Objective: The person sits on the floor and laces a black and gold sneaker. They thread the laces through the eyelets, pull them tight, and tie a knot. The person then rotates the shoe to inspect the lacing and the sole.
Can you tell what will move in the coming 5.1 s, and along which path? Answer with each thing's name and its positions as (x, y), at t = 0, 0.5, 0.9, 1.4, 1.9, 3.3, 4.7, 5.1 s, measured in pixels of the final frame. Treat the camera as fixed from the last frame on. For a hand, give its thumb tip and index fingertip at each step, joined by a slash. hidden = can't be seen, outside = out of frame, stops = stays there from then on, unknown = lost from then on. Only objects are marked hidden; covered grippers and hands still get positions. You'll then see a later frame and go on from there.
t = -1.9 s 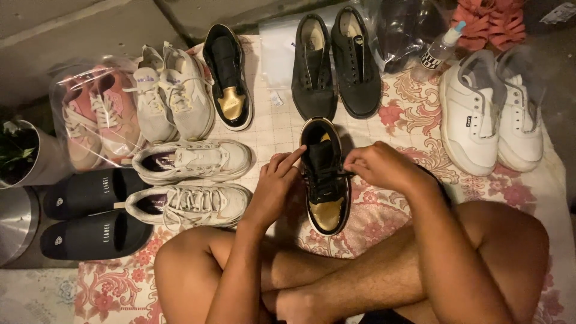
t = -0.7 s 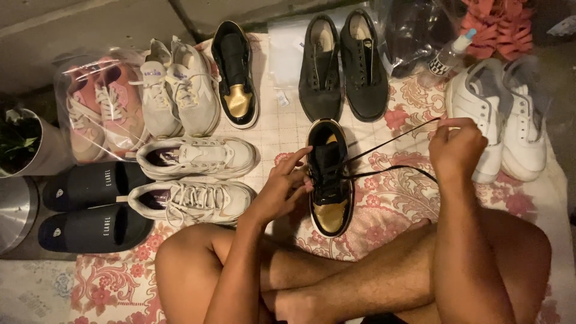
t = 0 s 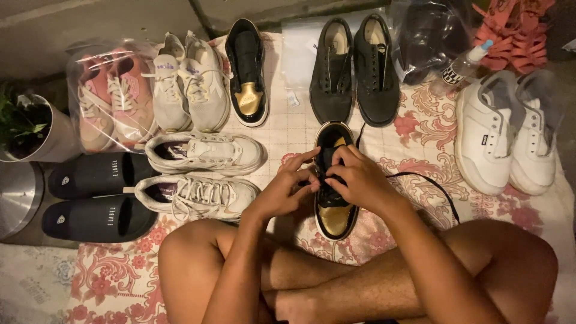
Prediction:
black shoelace: (335, 185) (333, 186) (341, 184) (356, 179) (353, 182) (334, 189) (338, 187) (338, 186)
left hand: (318, 189)/(317, 188) (316, 192)/(318, 189) (313, 193)/(314, 190) (321, 185)/(316, 182) (319, 179)/(323, 162) (324, 181)/(319, 175) (326, 185)/(323, 176) (333, 187)/(328, 177)
right hand: (331, 179)/(335, 178) (331, 175)/(340, 176) (355, 174)/(360, 176) (381, 172)/(383, 171) (376, 177)/(372, 172) (331, 174)/(335, 175) (350, 184)/(355, 187) (344, 177)/(347, 184)

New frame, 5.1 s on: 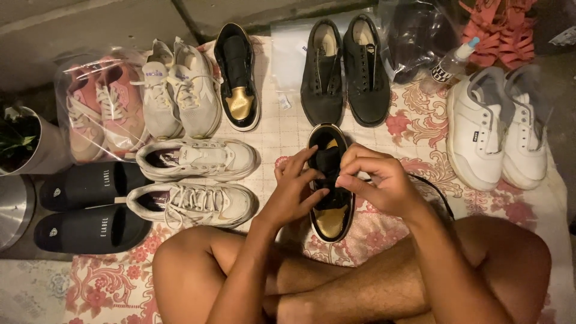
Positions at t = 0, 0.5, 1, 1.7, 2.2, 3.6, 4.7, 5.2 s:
left hand: (327, 189)/(322, 180) (303, 184)/(305, 153) (303, 189)/(312, 191) (322, 195)/(312, 194) (316, 201)/(312, 201) (322, 190)/(302, 176) (326, 161)/(323, 144) (335, 161)/(331, 160)
right hand: (337, 181)/(341, 187) (328, 236)/(337, 248) (283, 274)/(296, 265) (343, 190)/(350, 186) (342, 188)/(347, 184) (326, 157)/(327, 159) (339, 194)/(345, 191) (339, 190)/(339, 190)

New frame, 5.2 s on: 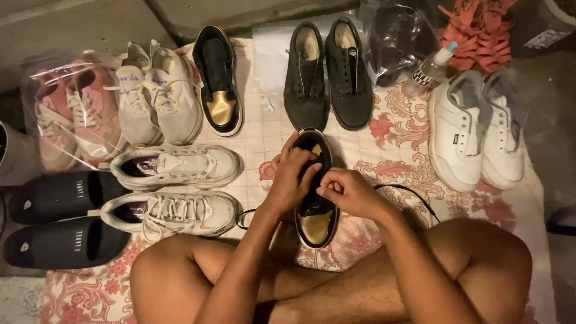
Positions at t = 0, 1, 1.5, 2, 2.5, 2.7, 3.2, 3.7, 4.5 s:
black and gold sneaker: (315, 189) (319, 191) (319, 188) (315, 171) (308, 174) (316, 169) (329, 157) (331, 157) (309, 153)
black shoelace: (316, 198) (319, 199) (320, 202) (336, 196) (326, 195) (336, 192) (347, 189) (322, 202) (324, 180)
left hand: (320, 165)/(316, 164) (303, 160)/(292, 142) (303, 165)/(296, 149) (314, 194)/(286, 146) (319, 196)/(284, 144) (321, 198)/(290, 145) (294, 210)/(276, 165) (296, 203)/(272, 164) (273, 170)/(281, 174)
right hand: (325, 195)/(325, 194) (327, 171)/(344, 179) (314, 153)/(331, 140) (342, 140)/(323, 142) (338, 158)/(327, 148) (317, 160)/(339, 134) (358, 141)/(363, 138) (363, 146)/(366, 138) (359, 138)/(364, 127)

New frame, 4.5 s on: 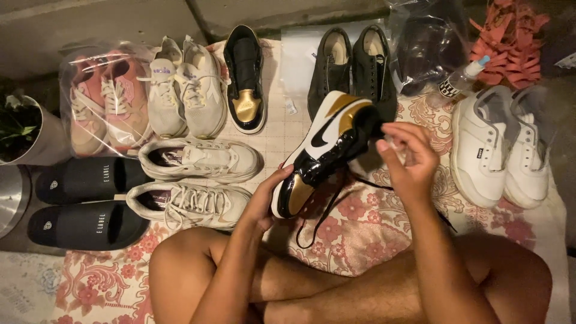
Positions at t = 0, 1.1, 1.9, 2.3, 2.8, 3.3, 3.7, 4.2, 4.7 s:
black and gold sneaker: (328, 151) (329, 175) (328, 179) (330, 178) (337, 172) (336, 171) (333, 177) stops
black shoelace: (339, 180) (331, 192) (329, 193) (331, 193) (336, 190) (339, 189) (334, 195) (345, 196) (344, 195)
left hand: (292, 165)/(297, 171) (298, 170)/(303, 184) (303, 167)/(308, 194) (302, 170)/(306, 188) (318, 201)/(309, 158) (311, 201)/(311, 158) (302, 201)/(307, 164) (344, 206)/(331, 157) (349, 204)/(332, 153)
right hand: (380, 139)/(385, 128) (367, 162)/(364, 166) (350, 171)/(357, 164) (348, 159)/(355, 167) (360, 150)/(365, 159) (354, 149)/(359, 160) (351, 156)/(355, 166) (353, 169)/(357, 163) (349, 170)/(352, 172)

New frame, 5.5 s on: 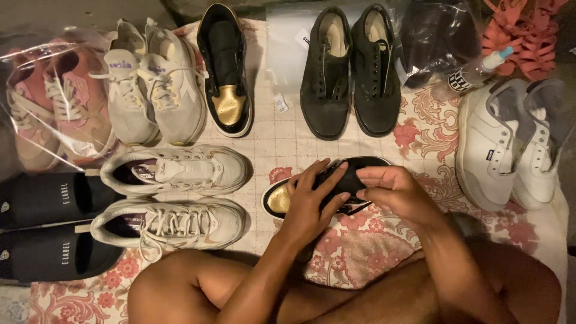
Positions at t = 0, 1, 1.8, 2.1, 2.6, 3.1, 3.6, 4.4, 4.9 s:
black and gold sneaker: (328, 187) (328, 190) (331, 191) (333, 189) (351, 181) (349, 185) stops
black shoelace: hidden hidden hidden hidden (332, 218) (339, 222) (341, 236) (337, 255) (337, 254)
left hand: (348, 195)/(347, 163) (355, 196)/(352, 175) (348, 192)/(351, 185) (343, 191)/(345, 181) (324, 194)/(319, 177) (330, 190)/(324, 175) (308, 179)/(308, 167) (344, 197)/(322, 184) (340, 187)/(329, 196)
right hand: (363, 195)/(353, 175) (363, 194)/(358, 181) (364, 199)/(361, 187) (385, 200)/(391, 155) (376, 204)/(382, 145) (378, 206)/(376, 143) (382, 200)/(394, 123) (359, 206)/(379, 128) (351, 197)/(378, 122)

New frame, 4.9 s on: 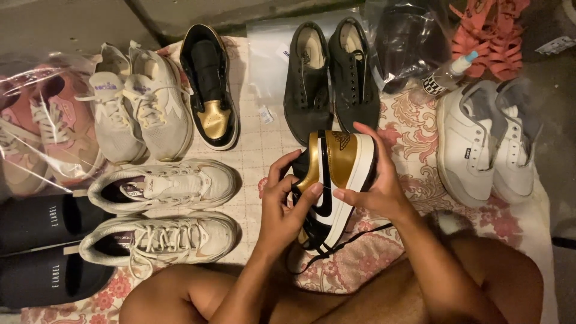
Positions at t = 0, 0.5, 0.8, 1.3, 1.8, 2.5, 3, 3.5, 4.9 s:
black and gold sneaker: (333, 189) (332, 197) (335, 202) (321, 217) (344, 244) (306, 199) (263, 177) (272, 183) (273, 177)
black shoelace: (323, 252) (321, 259) (331, 260) (314, 288) (328, 314) (322, 280) (307, 257) (304, 242) (288, 180)
left hand: (321, 187)/(312, 197) (326, 200)/(318, 199) (322, 218)/(321, 223) (297, 211)/(296, 182) (332, 235)/(310, 209) (319, 230)/(285, 182) (257, 188)/(217, 154) (210, 184)/(195, 163) (302, 231)/(257, 162)
right hand: (334, 196)/(355, 125) (335, 199)/(352, 134) (340, 216)/(359, 148) (314, 235)/(346, 201) (341, 294)/(344, 204) (312, 221)/(314, 187) (295, 235)/(288, 176) (321, 224)/(311, 171) (306, 220)/(317, 171)

